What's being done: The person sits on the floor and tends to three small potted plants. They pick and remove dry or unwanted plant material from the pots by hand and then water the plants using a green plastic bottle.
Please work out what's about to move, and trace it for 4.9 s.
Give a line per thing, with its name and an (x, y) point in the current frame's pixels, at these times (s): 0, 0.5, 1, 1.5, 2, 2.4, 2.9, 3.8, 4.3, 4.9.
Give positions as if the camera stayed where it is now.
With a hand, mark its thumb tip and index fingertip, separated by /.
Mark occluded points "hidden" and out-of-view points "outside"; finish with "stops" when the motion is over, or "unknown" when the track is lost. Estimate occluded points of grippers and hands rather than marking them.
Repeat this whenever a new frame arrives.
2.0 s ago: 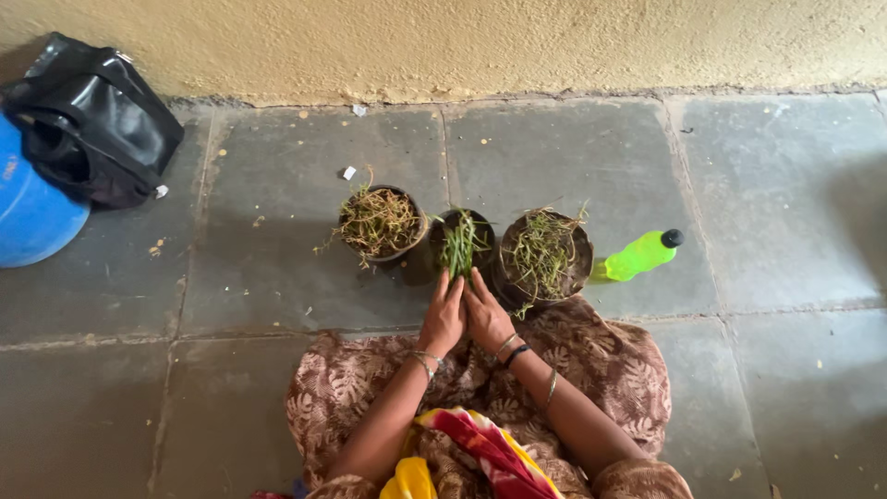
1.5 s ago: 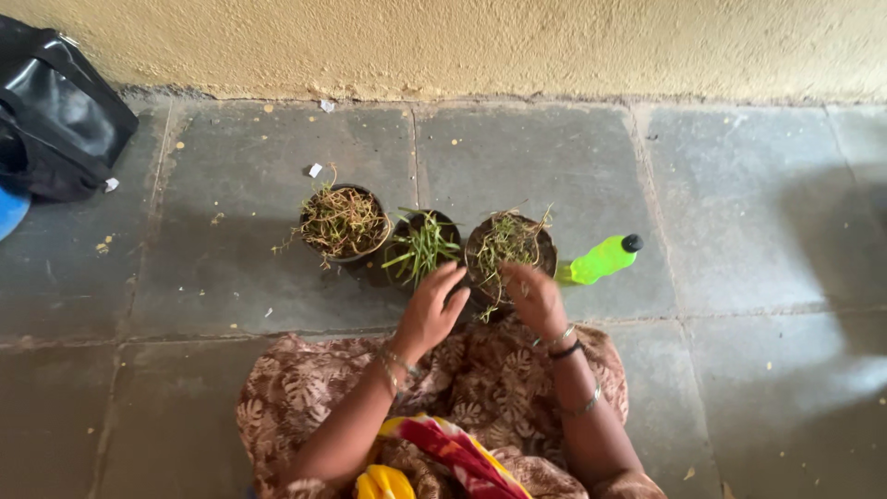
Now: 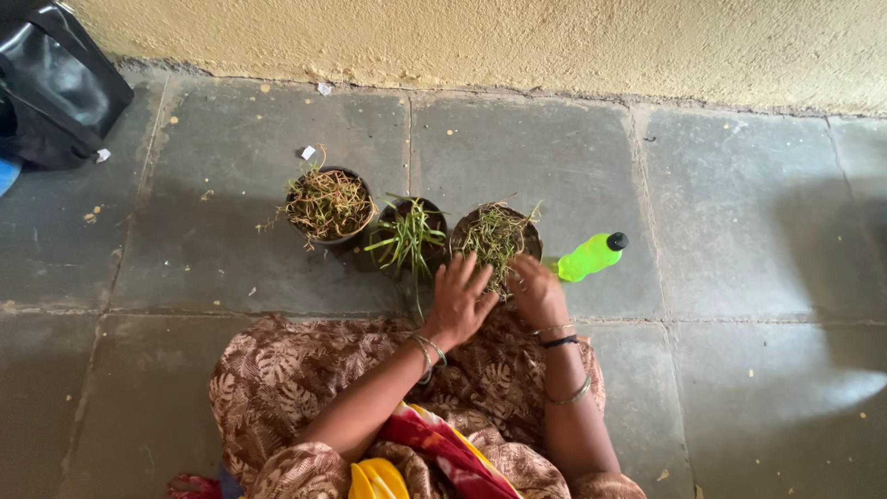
left hand: (497, 295)/(486, 266) (504, 227)/(487, 212) (506, 291)/(490, 263) (483, 270)/(472, 244) (476, 286)/(475, 271) (401, 234)/(400, 210) (433, 243)/(431, 219) (413, 282)/(417, 268) (442, 225)/(427, 197) (410, 263)/(422, 235)
right hand: (509, 274)/(508, 260) (491, 226)/(490, 202) (501, 280)/(499, 245) (529, 264)/(526, 250) (491, 279)/(490, 255) (519, 259)/(518, 248) (531, 239)/(528, 232) stops

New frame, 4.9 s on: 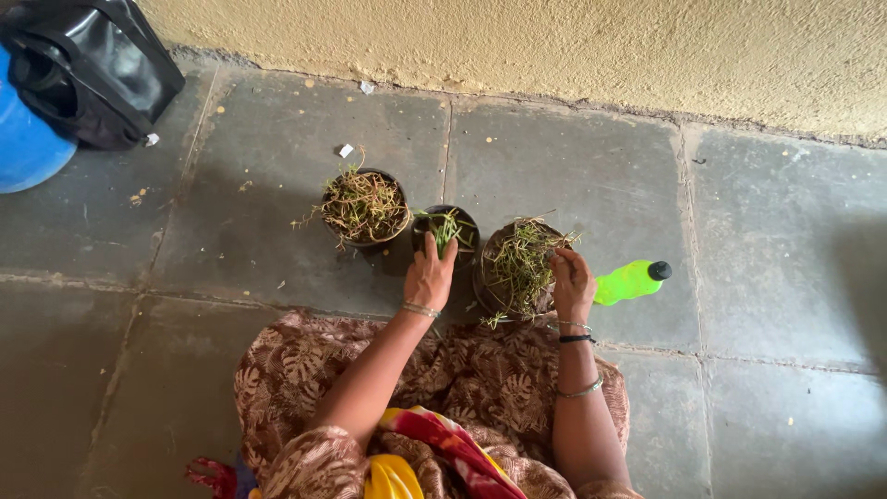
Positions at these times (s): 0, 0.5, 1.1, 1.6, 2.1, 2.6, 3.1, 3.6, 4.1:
left hand: (435, 266)/(449, 239) (507, 271)/(500, 238) (560, 270)/(554, 237) (548, 329)/(545, 296) (519, 276)/(518, 241) (512, 320)/(521, 288) (416, 249)/(416, 246) (296, 214)/(308, 202) (299, 207)/(312, 197)
right hand: (562, 258)/(559, 250) (575, 253)/(574, 245) (581, 248)/(585, 236) (571, 259)/(574, 247) (523, 272)/(530, 239) (532, 283)/(530, 264) (545, 273)/(543, 264) (379, 190)/(378, 173) (319, 198)/(319, 177)

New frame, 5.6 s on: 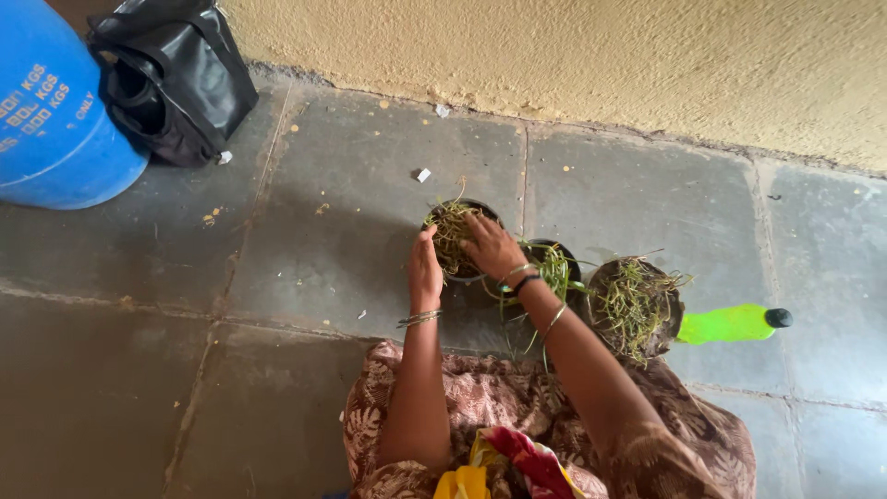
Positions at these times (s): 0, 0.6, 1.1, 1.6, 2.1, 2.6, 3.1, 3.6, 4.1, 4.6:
left hand: (424, 237)/(433, 225) (434, 238)/(431, 241) (427, 241)/(419, 229) (427, 257)/(416, 242) (426, 262)/(412, 252) (416, 239)/(417, 218) (423, 231)/(430, 218) (497, 212)/(482, 203) (505, 272)/(496, 263) (441, 224)/(427, 206)
right hand: (462, 241)/(468, 210) (466, 306)/(470, 280) (489, 357)/(486, 345) (495, 361)/(491, 351) (501, 344)/(495, 332) (414, 223)/(410, 199) (444, 292)/(437, 256) (483, 325)/(474, 304) (498, 230)/(495, 220) (439, 233)/(435, 213)

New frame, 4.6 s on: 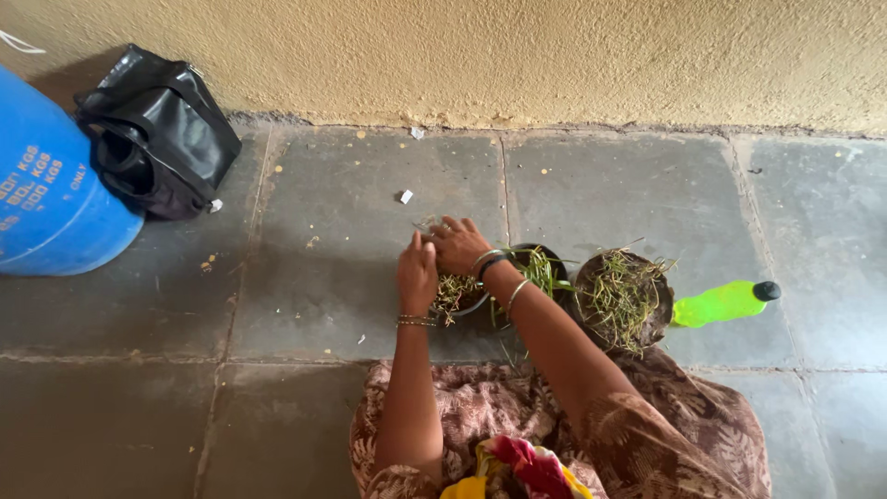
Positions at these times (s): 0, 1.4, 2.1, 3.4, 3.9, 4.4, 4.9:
left hand: (431, 247)/(415, 230) (470, 272)/(467, 257) (520, 289)/(519, 275) (532, 293)/(518, 271) (546, 321)/(535, 304) (552, 337)/(542, 322) (579, 344)/(575, 323)
right hand: (430, 255)/(424, 236) (505, 254)/(515, 234) (550, 334)/(537, 315) (536, 300)/(545, 273) (546, 332)/(548, 311) (608, 298)/(604, 286) (602, 250)/(613, 232)

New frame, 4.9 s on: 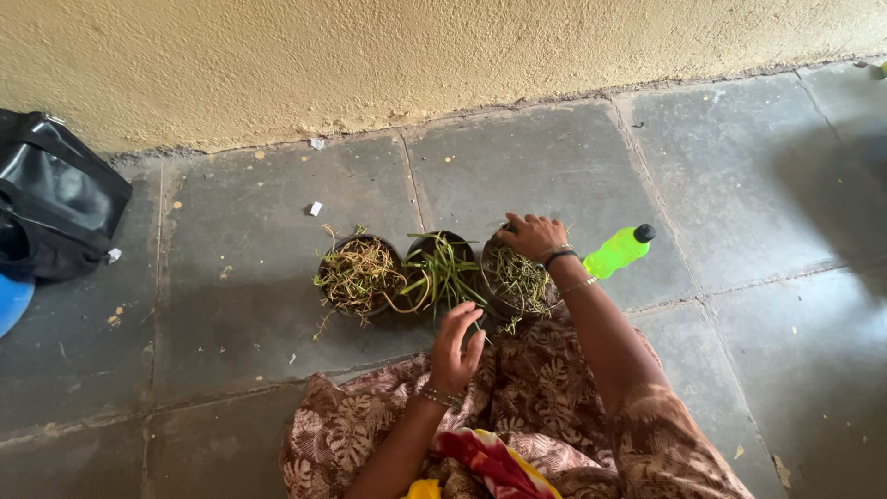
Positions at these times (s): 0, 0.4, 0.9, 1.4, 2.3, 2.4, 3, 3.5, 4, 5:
green plastic bottle with black cap: (618, 252) (618, 252) (618, 252) (618, 252) (618, 252) (618, 252) (683, 243) (657, 227) (641, 229) (652, 220)
left hand: (482, 331)/(478, 311) (505, 302)/(486, 278) (500, 322)/(489, 308) (493, 309)/(486, 296) (469, 319)/(471, 308) (464, 317)/(470, 307) (475, 325)/(483, 321) (469, 329)/(480, 325) (475, 331)/(486, 327) (474, 336)/(485, 333)
right hand: (499, 235)/(509, 215) (512, 284)/(522, 249) (546, 279)/(546, 267) (552, 234)/(553, 228) (619, 273)/(661, 252) (609, 269)/(661, 241) (657, 252)/(684, 219) (641, 233)/(631, 214) (629, 234)/(609, 219) (640, 221)/(622, 207)

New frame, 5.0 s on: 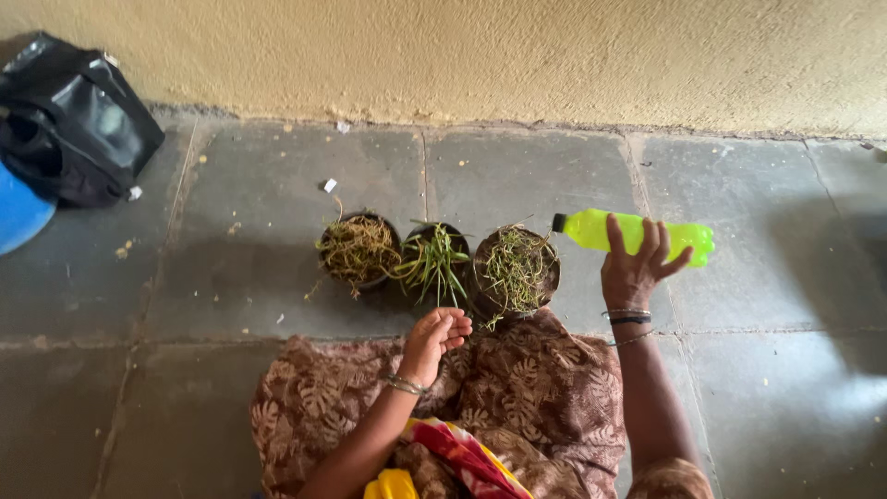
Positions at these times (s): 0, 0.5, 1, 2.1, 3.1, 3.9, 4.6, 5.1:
green plastic bottle with black cap: (636, 236) (636, 253) (514, 209) (525, 214) (517, 213) (419, 173) (429, 169) (401, 187)
left hand: (450, 317)/(460, 317) (437, 314)/(447, 314) (394, 298)/(401, 294) (411, 303)/(416, 301) (411, 304)/(416, 301) (364, 303)/(362, 293) (369, 305)/(370, 299) (373, 303)/(374, 296)
right hand: (626, 236)/(610, 218) (623, 264)/(616, 238) (526, 217)/(485, 200) (530, 227)/(489, 208) (529, 222)/(487, 205) (426, 194)/(382, 179) (439, 187)/(391, 169) (430, 204)/(376, 188)

